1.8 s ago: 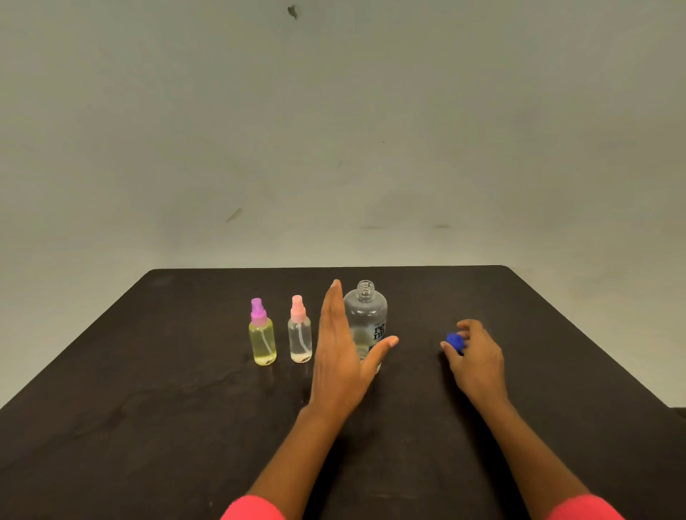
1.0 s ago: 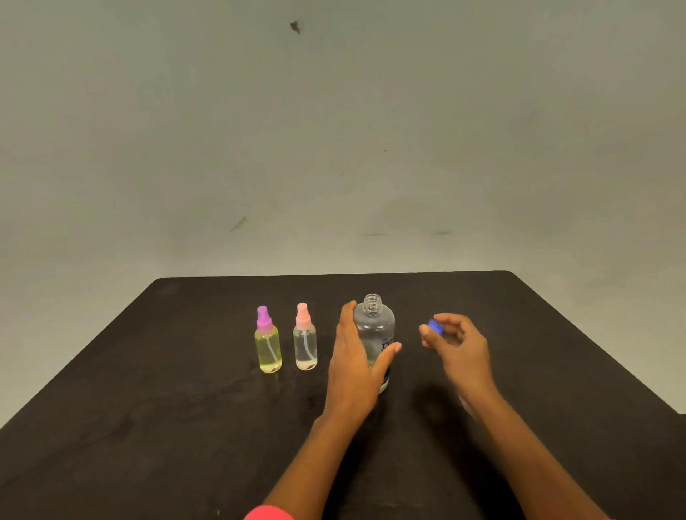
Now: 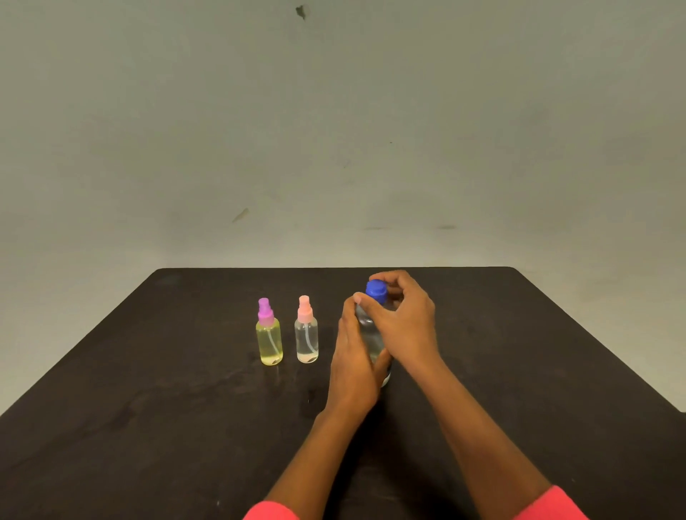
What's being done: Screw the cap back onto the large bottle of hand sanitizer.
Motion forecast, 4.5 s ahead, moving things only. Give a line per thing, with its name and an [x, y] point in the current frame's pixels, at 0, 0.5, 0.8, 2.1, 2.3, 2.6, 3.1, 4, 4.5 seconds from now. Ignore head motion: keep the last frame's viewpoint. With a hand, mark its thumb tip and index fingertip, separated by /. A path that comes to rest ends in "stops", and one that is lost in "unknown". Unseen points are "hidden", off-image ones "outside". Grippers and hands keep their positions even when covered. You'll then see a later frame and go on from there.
left hand: [397, 341]/[363, 289] [399, 341]/[364, 291] [401, 339]/[365, 289] [388, 334]/[370, 290] [384, 331]/[369, 289] [392, 339]/[369, 290] [387, 336]/[363, 292] [397, 344]/[361, 294] [392, 340]/[359, 290]
right hand: [357, 294]/[372, 279] [364, 297]/[376, 278] [371, 291]/[381, 263] [357, 292]/[382, 285] [362, 296]/[380, 265] [360, 297]/[381, 280] [362, 298]/[377, 279] [373, 295]/[371, 280] [357, 293]/[377, 272]

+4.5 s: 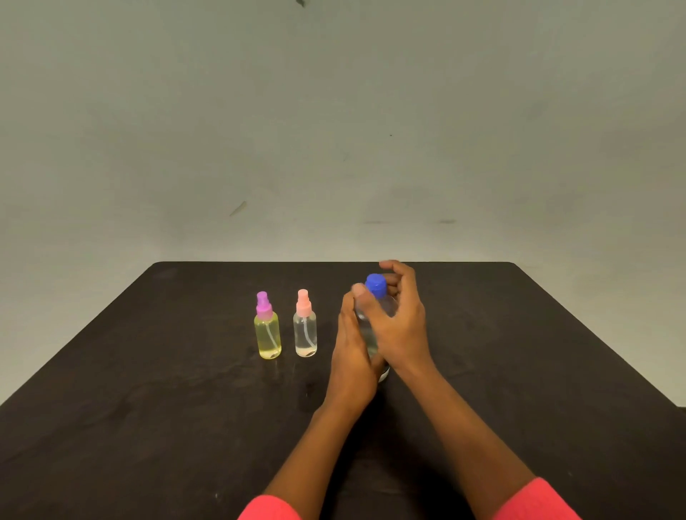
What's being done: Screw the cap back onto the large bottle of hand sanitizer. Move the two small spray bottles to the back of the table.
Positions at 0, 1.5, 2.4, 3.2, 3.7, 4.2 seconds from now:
blue bottle cap: [375, 284] [377, 285] [375, 285] [403, 266] stops
large clear bottle with blue label: [371, 332] [372, 334] [372, 333] [395, 312] stops
left hand: [391, 334]/[358, 284] [390, 338]/[364, 284] [393, 331]/[359, 284] [389, 345]/[349, 295] [324, 335]/[300, 301] [333, 339]/[319, 305]
right hand: [357, 287]/[377, 266] [361, 291]/[381, 264] [351, 304]/[382, 272] [373, 296]/[401, 267] [373, 305]/[407, 268] [374, 333]/[406, 300]

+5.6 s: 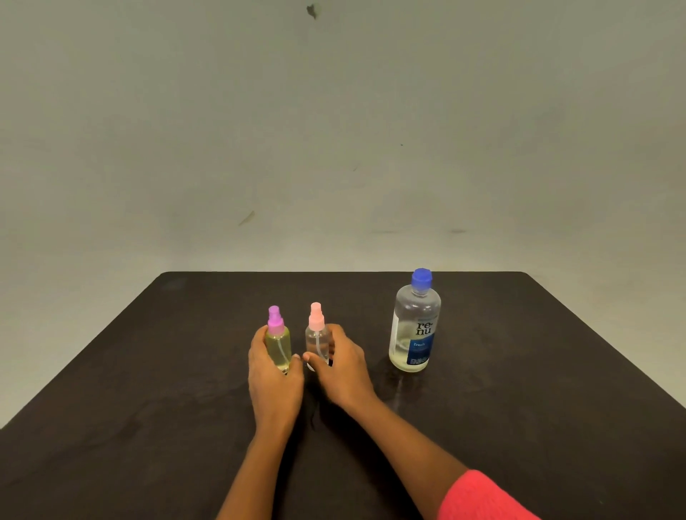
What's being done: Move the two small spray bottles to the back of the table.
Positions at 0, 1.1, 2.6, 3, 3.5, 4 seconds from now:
small clear spray bottle with pink top: [317, 338] [334, 315] [333, 256] stops
left hand: [295, 358]/[267, 324] [333, 329]/[337, 310] [324, 264]/[326, 266] [317, 263]/[311, 262] [339, 284]/[327, 275] [323, 331]/[299, 292]
right hand: [305, 354]/[314, 336] [332, 322]/[329, 319] [327, 268]/[335, 265] [327, 272]/[346, 265] [342, 292]/[337, 294] [334, 330]/[333, 325]

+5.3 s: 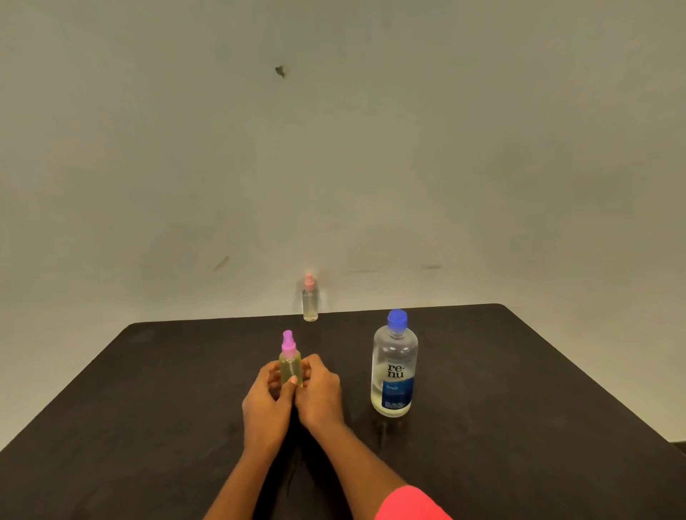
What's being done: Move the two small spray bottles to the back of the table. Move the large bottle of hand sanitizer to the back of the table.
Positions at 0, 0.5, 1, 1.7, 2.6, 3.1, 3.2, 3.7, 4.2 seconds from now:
blue bottle cap: [397, 321] [397, 321] [397, 321] [397, 321] [397, 321] [381, 307] [376, 301] [360, 274] [355, 262]
large clear bottle with blue label: [393, 369] [393, 369] [393, 369] [393, 369] [393, 369] [379, 352] [375, 345] [360, 312] [355, 296]
small yellow spray bottle with purple top: [290, 365] [294, 318] [295, 299] stops
left hand: [293, 380]/[286, 361] [296, 329]/[291, 318] [290, 313]/[288, 304] [291, 348]/[278, 333] [383, 388]/[363, 347] [376, 373]/[366, 339] [370, 365]/[362, 334] [358, 328]/[350, 313] [353, 314]/[346, 300]
right hand: [293, 375]/[295, 373] [301, 328]/[299, 330] [296, 313]/[301, 322] [298, 346]/[304, 337] [404, 386]/[434, 345] [381, 376]/[391, 344] [378, 373]/[387, 344] [361, 336]/[370, 320] [356, 317]/[363, 305]

